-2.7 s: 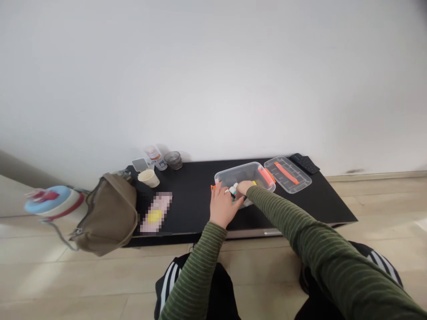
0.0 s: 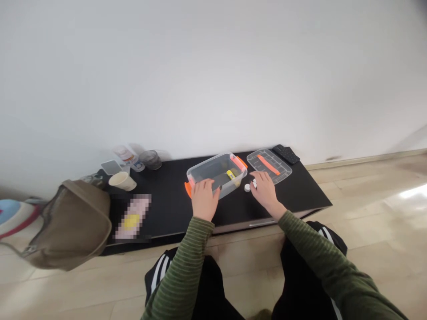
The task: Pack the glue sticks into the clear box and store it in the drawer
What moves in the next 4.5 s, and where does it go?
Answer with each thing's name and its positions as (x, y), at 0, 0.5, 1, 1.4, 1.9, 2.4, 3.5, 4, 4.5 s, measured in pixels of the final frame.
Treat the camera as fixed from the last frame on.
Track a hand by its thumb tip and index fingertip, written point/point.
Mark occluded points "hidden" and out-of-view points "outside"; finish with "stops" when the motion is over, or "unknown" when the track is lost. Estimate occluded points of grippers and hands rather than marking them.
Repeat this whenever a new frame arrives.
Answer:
clear plastic box with orange latches: (216, 176) (218, 183) (218, 182) (206, 183) stops
green and white glue stick: (207, 190) (207, 190) (207, 197) (224, 175) (245, 208) (257, 198) (263, 178) (265, 179) (266, 182)
yellow glue stick: (232, 176) (229, 172) (227, 168) (224, 164) (238, 198) (253, 189) hidden (265, 172) (270, 173)
yellow glue stick cap: (229, 172) (226, 169) (223, 166) (220, 162) (235, 199) (246, 189) (253, 189) stops
white glue stick cap: (204, 186) (204, 186) (205, 197) (217, 172) (235, 184) (253, 197) hidden (249, 189) (250, 189)
left hand: (219, 188)/(218, 183) (219, 207)/(217, 209) (219, 208)/(219, 206) (211, 202)/(209, 203) (238, 200)/(236, 195) (246, 189)/(245, 190) (250, 193)/(248, 186) (247, 197)/(249, 185) (242, 186)/(244, 208)

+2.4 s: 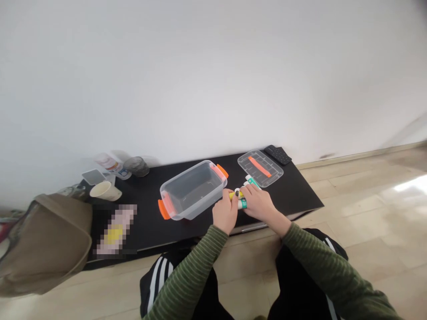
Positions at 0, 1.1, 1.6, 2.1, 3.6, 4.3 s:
green and white glue stick: (244, 204) (253, 181) (255, 181) (256, 185) stops
yellow glue stick: (240, 195) hidden (254, 175) (257, 177) (257, 172) (246, 185)
yellow glue stick cap: (232, 196) (243, 193) (243, 195) (243, 195) (240, 189) (235, 188)
white glue stick cap: (239, 204) hidden (239, 193) (237, 195) hidden hidden
left hand: (233, 195)/(232, 196) (239, 197)/(238, 190) (237, 202)/(239, 189) (229, 192)/(231, 216) (239, 193)/(238, 189) (232, 191)/(232, 188)
right hand: (244, 202)/(240, 195) (254, 185)/(255, 173) (256, 187)/(257, 177) (247, 206)/(252, 210) (262, 176)/(261, 174) (251, 187)/(248, 183)

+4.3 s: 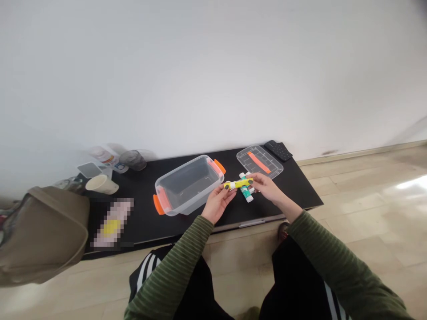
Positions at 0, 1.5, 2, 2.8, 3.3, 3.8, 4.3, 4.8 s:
green and white glue stick: (254, 181) (254, 181) (254, 181) (255, 179) (243, 188) (242, 190) (243, 191) (245, 199)
yellow glue stick: (243, 182) (260, 174) (257, 174) stops
yellow glue stick cap: (232, 185) (256, 170) (251, 170) stops
left hand: (229, 187)/(229, 184) (232, 199)/(237, 192) (232, 198)/(235, 193) (233, 192)/(230, 190) (221, 187)/(226, 185) (225, 191)/(225, 190) (228, 192)/(227, 189) (231, 196)/(230, 192)
right hand: (249, 184)/(246, 180) (264, 181)/(267, 179) (262, 182)/(265, 177) (261, 185)/(264, 182) (249, 194)/(251, 190) (251, 194)/(248, 185) (251, 194)/(248, 188) (250, 198)/(251, 203)

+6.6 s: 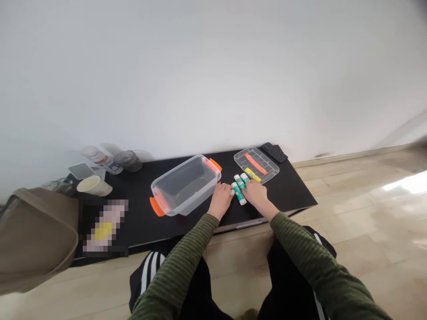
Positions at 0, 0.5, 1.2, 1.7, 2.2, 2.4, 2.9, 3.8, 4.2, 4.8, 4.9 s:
green and white glue stick: (241, 184) (240, 183) (235, 194) (236, 195) (237, 202) (237, 202) (245, 185) (243, 188) stops
white glue stick cap: (232, 192) (225, 190) (221, 190) (223, 192) (228, 193) (229, 191) (237, 180) stops
left hand: (231, 193)/(233, 193) (224, 190)/(225, 187) (217, 190)/(219, 189) (220, 191)/(222, 189) (226, 191)/(228, 189) (227, 187)/(230, 185) (223, 192)/(228, 183) (223, 196)/(224, 191) (219, 190)/(221, 190) stops
right hand: (243, 188)/(246, 188) (243, 187)/(247, 187) (244, 195)/(240, 188) (244, 196)/(240, 190) (242, 209)/(239, 206) (239, 208)/(237, 209) (248, 194)/(251, 191) (234, 201)/(237, 197) (236, 198)/(238, 198) (239, 203)/(235, 196) (240, 203)/(235, 195)

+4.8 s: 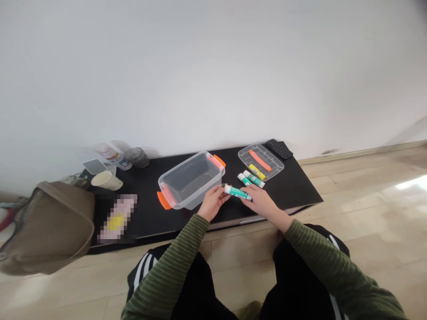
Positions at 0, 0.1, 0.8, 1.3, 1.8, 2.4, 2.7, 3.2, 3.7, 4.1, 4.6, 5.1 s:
clear plastic box with orange latches: (191, 180) (191, 180) (191, 180) (191, 180) (195, 180) (212, 191) (213, 192) (215, 193) (215, 194) (215, 194) (215, 195) (212, 196)
green and white glue stick: (246, 181) (246, 181) (246, 181) (246, 181) (246, 181) (246, 181) (246, 181) (246, 181) (246, 181) (247, 181) (248, 182) (217, 176)
green and white glue stick: (238, 193) (239, 193) (240, 195) (236, 196) (229, 192) (199, 205) (198, 214) (200, 214) stops
white glue stick cap: (240, 176) (240, 176) (240, 176) (240, 176) (240, 176) hidden hidden hidden hidden hidden hidden (212, 169)
white glue stick cap: (227, 188) (228, 189) (229, 190) (227, 190) (221, 184) (194, 201) (194, 210) stops
left hand: (225, 186)/(227, 186) (226, 186)/(228, 186) (228, 188)/(230, 185) (224, 189)/(223, 180) (171, 183)/(165, 173) (188, 206)/(185, 189) (186, 203)/(186, 187) stops
right hand: (243, 199)/(239, 192) (243, 199)/(239, 191) (244, 201)/(239, 194) (241, 199)/(238, 201) (237, 195)/(233, 194) (208, 206)/(213, 204) (206, 216)/(206, 209) (211, 222)/(211, 217) (252, 171)/(252, 173) (248, 183)/(251, 181) (247, 186)/(252, 187) (222, 183)/(226, 182)

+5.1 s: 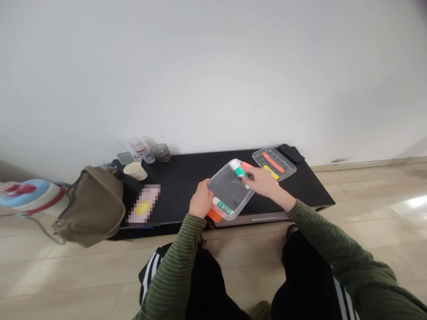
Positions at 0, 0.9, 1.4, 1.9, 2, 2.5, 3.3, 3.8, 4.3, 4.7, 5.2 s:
clear plastic box with orange latches: (230, 190) (235, 188) (234, 189) (233, 189) (233, 189) (234, 189) (234, 188) (234, 189) (237, 189) (239, 188) (241, 187)
green and white glue stick: (269, 179) (269, 179) (269, 179) (264, 180) (265, 181) (253, 160) (231, 196) (236, 195) stops
green and white glue stick: (240, 171) (232, 190) (228, 200) stops
yellow glue stick: (271, 172) (271, 172) (271, 172) (271, 172) (271, 172) (271, 172) (271, 172) (270, 172) (269, 171) (274, 161) (241, 179)
yellow glue stick cap: (265, 167) (265, 167) (265, 167) (265, 167) (265, 167) (265, 167) (265, 167) (265, 168) (266, 169) (271, 157) (235, 178)
white glue stick cap: hidden hidden hidden hidden hidden (248, 153) (222, 190) (233, 185) stops
white glue stick cap: (234, 164) (226, 184) (221, 194) stops
left hand: (209, 191)/(211, 180) (210, 192)/(211, 180) (210, 191)/(210, 180) (209, 191)/(210, 180) (210, 191)/(210, 180) (210, 192)/(211, 180) (210, 192)/(212, 180) (210, 192)/(212, 180) (211, 188)/(215, 176) (214, 185)/(219, 173) (217, 182)/(223, 171)

